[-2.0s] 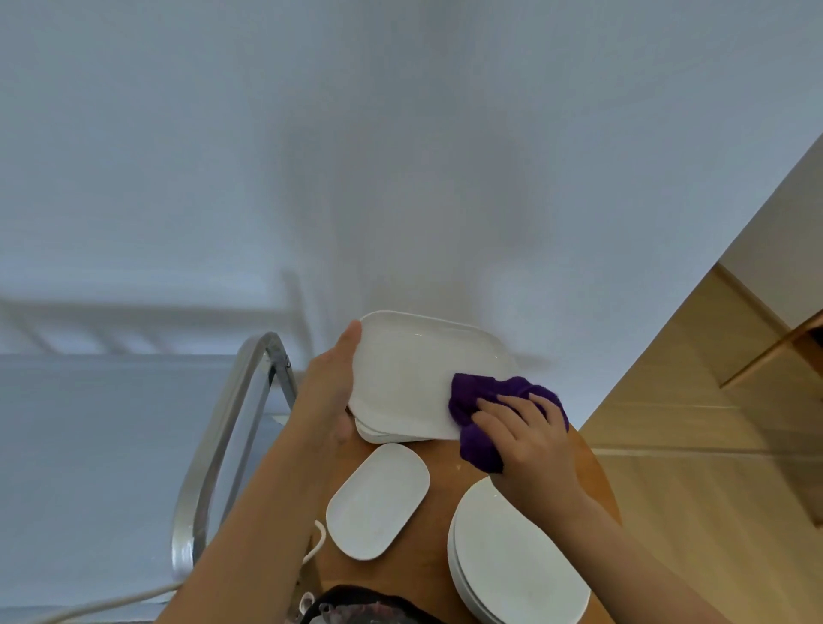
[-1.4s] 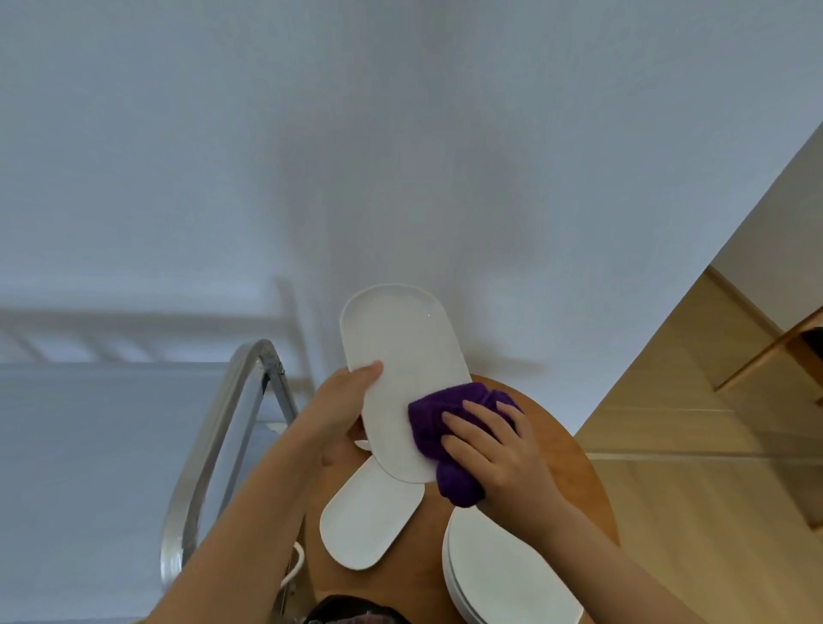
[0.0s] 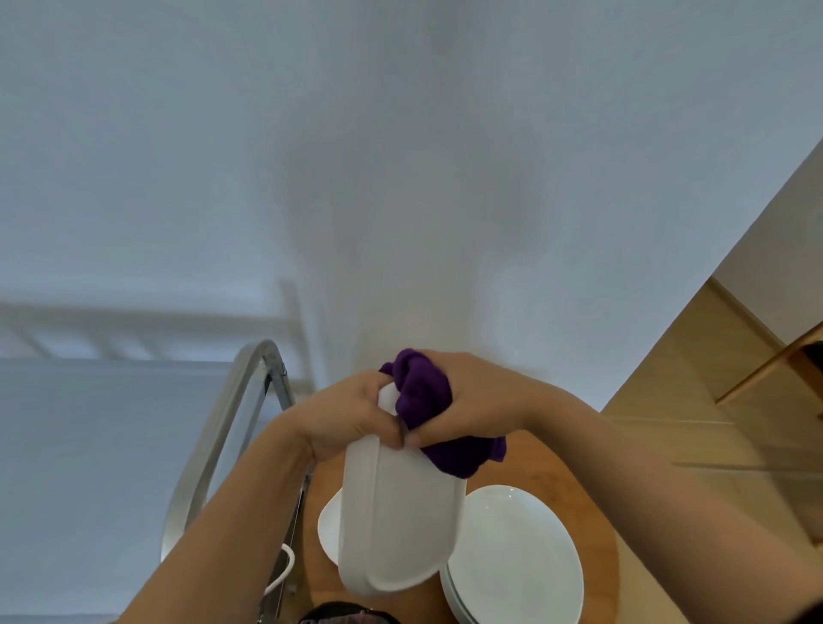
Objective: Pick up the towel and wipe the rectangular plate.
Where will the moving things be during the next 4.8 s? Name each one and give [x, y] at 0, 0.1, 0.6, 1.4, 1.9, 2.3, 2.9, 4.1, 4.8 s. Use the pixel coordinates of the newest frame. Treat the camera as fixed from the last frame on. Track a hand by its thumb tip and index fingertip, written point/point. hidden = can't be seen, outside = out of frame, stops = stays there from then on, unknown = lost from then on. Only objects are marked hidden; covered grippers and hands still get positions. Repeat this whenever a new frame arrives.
purple towel: [444, 414] [446, 400] [486, 433] [503, 378] [439, 409] [481, 402] [521, 457] [465, 461] [454, 458]
white rectangular plate: [401, 491] [408, 477] [415, 391] [435, 374] [425, 348] [416, 343] [450, 408] [393, 397] [393, 400]
left hand: [403, 448]/[428, 421] [402, 438]/[426, 407] [372, 376]/[390, 343] [380, 347]/[422, 346] [404, 342]/[427, 347] [437, 395]/[435, 340] [408, 409]/[367, 368] [352, 413]/[349, 418] [341, 493]/[315, 502]
right hand: [399, 439]/[388, 383] [406, 414]/[400, 368] [456, 395]/[468, 373] [465, 385]/[478, 323] [406, 418]/[426, 359] [520, 363]/[488, 356] [514, 419]/[526, 415] [450, 444]/[460, 440] [439, 439]/[450, 438]

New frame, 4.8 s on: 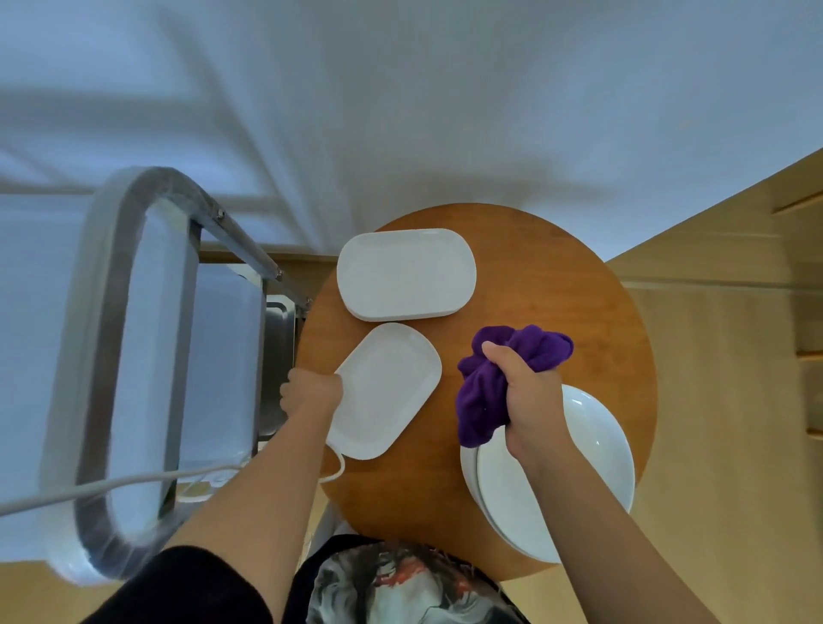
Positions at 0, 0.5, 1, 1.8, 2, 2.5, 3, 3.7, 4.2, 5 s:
purple towel: [502, 376] [509, 413] [517, 435] [488, 434] [507, 432] [554, 345] [580, 379] outside [619, 570] outside
white rectangular plate: [383, 390] [378, 387] [378, 389] [520, 398] [537, 404] [523, 439] [525, 334] [536, 485] [552, 454] [491, 475]
left hand: [338, 372]/[306, 377] [325, 414]/[312, 415] [321, 414]/[313, 407] [354, 393]/[397, 369] [355, 405]/[381, 352] [298, 403]/[365, 386] [239, 380]/[349, 287] [471, 400]/[533, 395] [375, 398]/[495, 334] [408, 355]/[484, 387]
right hand: [479, 345]/[496, 344] [484, 382]/[501, 379] [493, 403]/[511, 401] [355, 493]/[364, 363] [363, 490]/[356, 330] [545, 331]/[590, 236] [556, 367]/[548, 346] unknown

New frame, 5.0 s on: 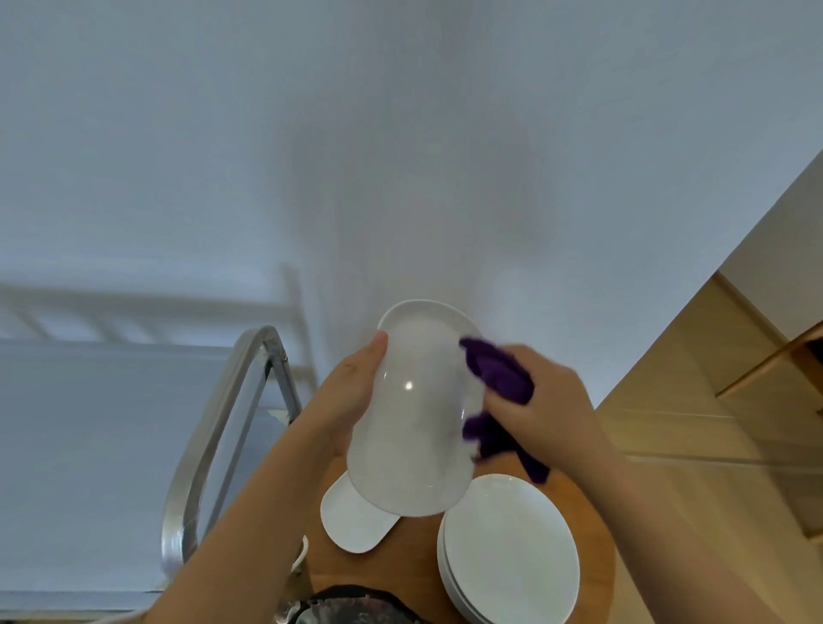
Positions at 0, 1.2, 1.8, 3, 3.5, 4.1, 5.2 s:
purple towel: [502, 401] [470, 446] [433, 385] [468, 406] [509, 403] [470, 381] [471, 412]
white rectangular plate: [417, 408] [423, 344] [399, 480] [421, 373] [444, 438] [438, 389] [448, 379]
left hand: [381, 325]/[406, 350] [406, 346]/[403, 331] [414, 439]/[440, 397] [415, 366]/[411, 326] [392, 344]/[418, 370] [398, 331]/[426, 340] [444, 402]/[459, 385]
right hand: [485, 389]/[476, 363] [465, 398]/[469, 364] [417, 411]/[379, 350] [447, 375]/[465, 350] [478, 408]/[458, 359] [441, 368]/[460, 316] [493, 341]/[463, 360]

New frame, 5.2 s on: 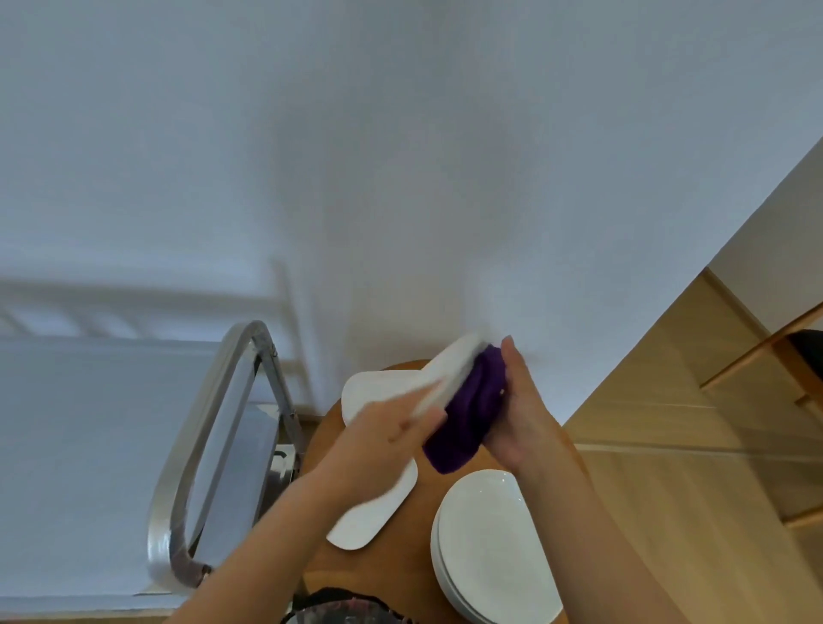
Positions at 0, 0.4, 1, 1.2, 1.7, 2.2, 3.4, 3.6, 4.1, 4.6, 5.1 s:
purple towel: [467, 412] [453, 444] [414, 456] [419, 445] [422, 446] [426, 456] [430, 389] [443, 371] [481, 367] [473, 375] [448, 413]
white rectangular plate: [444, 380] [446, 381] [379, 379] [381, 383] [376, 393] stops
white rectangular plate: [374, 507] [374, 507] [374, 507] [374, 507] [374, 507] [372, 494] [443, 411] [441, 402] [421, 372] [436, 344] [429, 345]
left hand: [440, 403]/[455, 385] [393, 410]/[371, 403] [341, 403]/[339, 402] [340, 406]/[336, 406] [332, 427]/[331, 441] [329, 491]/[329, 499] [371, 350]/[396, 356] [379, 351]/[402, 352] [350, 337]/[369, 349] [395, 334]/[412, 337] [394, 323]/[428, 334]
right hand: [489, 339]/[458, 358] [453, 405]/[466, 399] [416, 423]/[432, 425] [417, 416]/[434, 416] [416, 425]/[435, 417] [419, 435]/[439, 425] [388, 382]/[385, 330] [409, 352]/[425, 302] [474, 320]/[489, 342] [457, 339]/[483, 331] [428, 390]/[452, 353]

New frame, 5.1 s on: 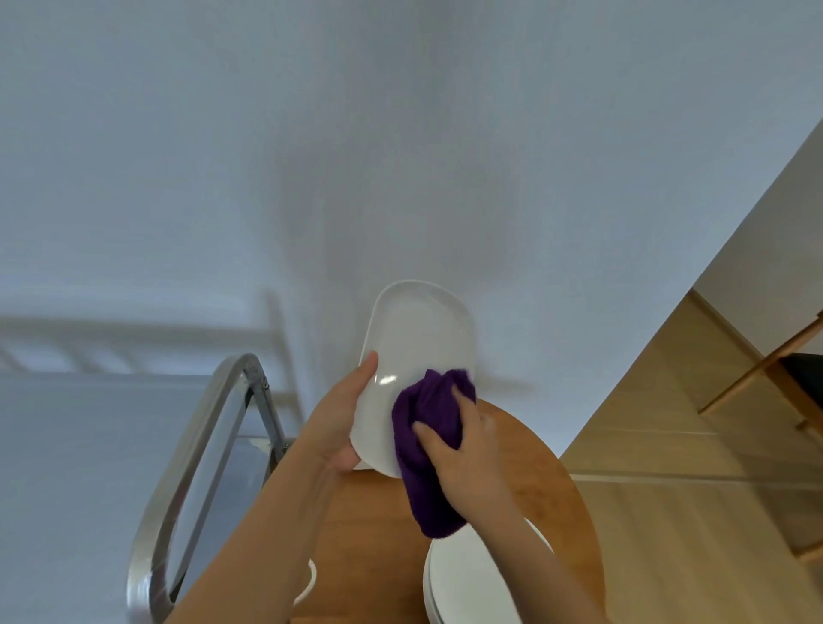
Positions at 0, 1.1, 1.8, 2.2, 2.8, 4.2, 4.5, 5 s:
purple towel: [433, 444] [406, 483] [451, 481] [504, 377] [446, 442] [487, 422] [474, 419] [398, 434]
white rectangular plate: [414, 377] [404, 401] [413, 375] [379, 424] [362, 489] [404, 389] [424, 394] [408, 364]
left hand: [379, 356]/[413, 366] [363, 369]/[403, 384] [405, 384]/[411, 376] [385, 417]/[387, 378] [388, 470]/[409, 433] [351, 348]/[381, 355] [390, 363]/[413, 366] [357, 350]/[404, 359]
right hand: [413, 422]/[438, 384] [376, 538]/[390, 455] [442, 437]/[430, 406] [486, 379]/[478, 339] [399, 431]/[393, 390] [480, 373]/[477, 365] [471, 367]/[506, 357] [383, 425]/[411, 357]

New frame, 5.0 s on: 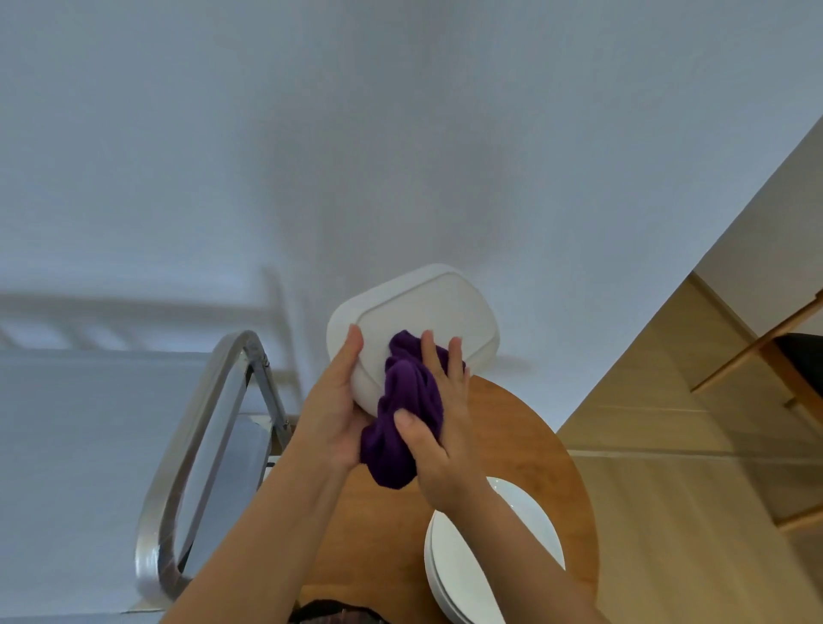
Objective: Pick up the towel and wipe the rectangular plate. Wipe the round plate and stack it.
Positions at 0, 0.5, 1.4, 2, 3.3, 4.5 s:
purple towel: [405, 409] [465, 425] [408, 450] [438, 470] [560, 554] [476, 520]
white rectangular plate: [414, 340] [419, 365] [396, 373] [376, 399] [390, 407] [390, 407]
white round plate: [499, 552] [499, 552] [499, 552] [499, 552] [497, 548] [532, 522]
left hand: [363, 325]/[409, 334] [418, 392]/[424, 408] [348, 415]/[354, 405] [336, 417]/[333, 422] [433, 539]/[432, 557] [424, 469]/[456, 484]
right hand: [389, 400]/[419, 331] [490, 374]/[464, 378] [415, 395]/[428, 394] [448, 428]/[457, 434] [560, 504]/[560, 501] [445, 562]/[435, 491]

